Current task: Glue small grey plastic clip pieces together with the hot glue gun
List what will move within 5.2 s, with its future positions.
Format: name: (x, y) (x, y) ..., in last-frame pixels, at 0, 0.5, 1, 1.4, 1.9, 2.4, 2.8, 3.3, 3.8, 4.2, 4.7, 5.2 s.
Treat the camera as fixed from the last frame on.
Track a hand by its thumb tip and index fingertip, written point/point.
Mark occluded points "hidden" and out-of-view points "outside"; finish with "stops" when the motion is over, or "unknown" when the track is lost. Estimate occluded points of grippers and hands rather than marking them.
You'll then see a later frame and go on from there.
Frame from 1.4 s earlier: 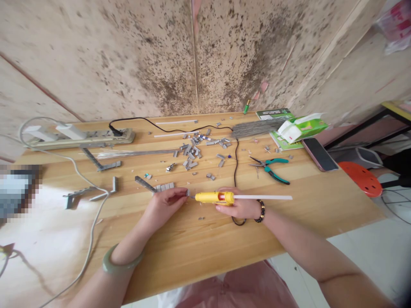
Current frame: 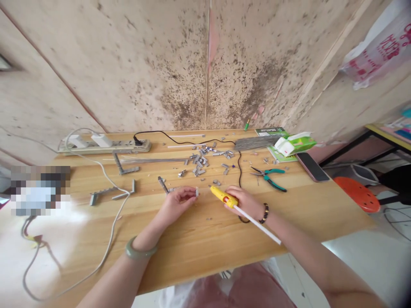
yellow hot glue gun: (225, 198) (232, 198) (238, 198) (240, 198) (239, 198) (238, 201) stops
small grey plastic clip piece: (196, 192) (195, 195) (196, 198) stops
small grey plastic clip piece: hidden hidden hidden hidden hidden hidden hidden hidden hidden (211, 196) (208, 211) (208, 208)
left hand: (196, 197)/(196, 192) (192, 199)/(197, 195) (192, 201)/(199, 196) (194, 202)/(197, 193) (190, 198)/(199, 196) (192, 198)/(196, 200) (192, 199)/(193, 203) (192, 200)/(192, 205) (192, 200)/(192, 205) (190, 202)/(195, 200) (193, 201)/(195, 204) (194, 203)/(194, 205)
right hand: (226, 206)/(225, 201) (237, 204)/(234, 196) (250, 201)/(239, 193) (254, 199)/(239, 191) (252, 202)/(240, 191) (253, 197)/(236, 191) (225, 182)/(218, 182) (213, 182)/(209, 180) (203, 174)/(204, 173) (211, 197)/(213, 197) (211, 214)/(211, 216) (217, 209)/(215, 208)

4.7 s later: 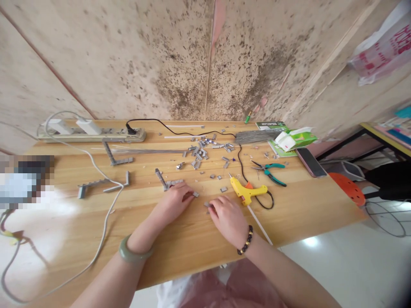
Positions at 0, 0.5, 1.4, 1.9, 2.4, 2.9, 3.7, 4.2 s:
yellow hot glue gun: (244, 192) (244, 192) (249, 186) (227, 177) (230, 174) (230, 176) stops
right hand: (211, 208)/(210, 209) (218, 204)/(215, 202) (255, 191)/(248, 182) (232, 186)/(227, 181) (228, 186)/(226, 181) (228, 186)/(224, 181) (228, 189)/(223, 183) (226, 190)/(222, 184)

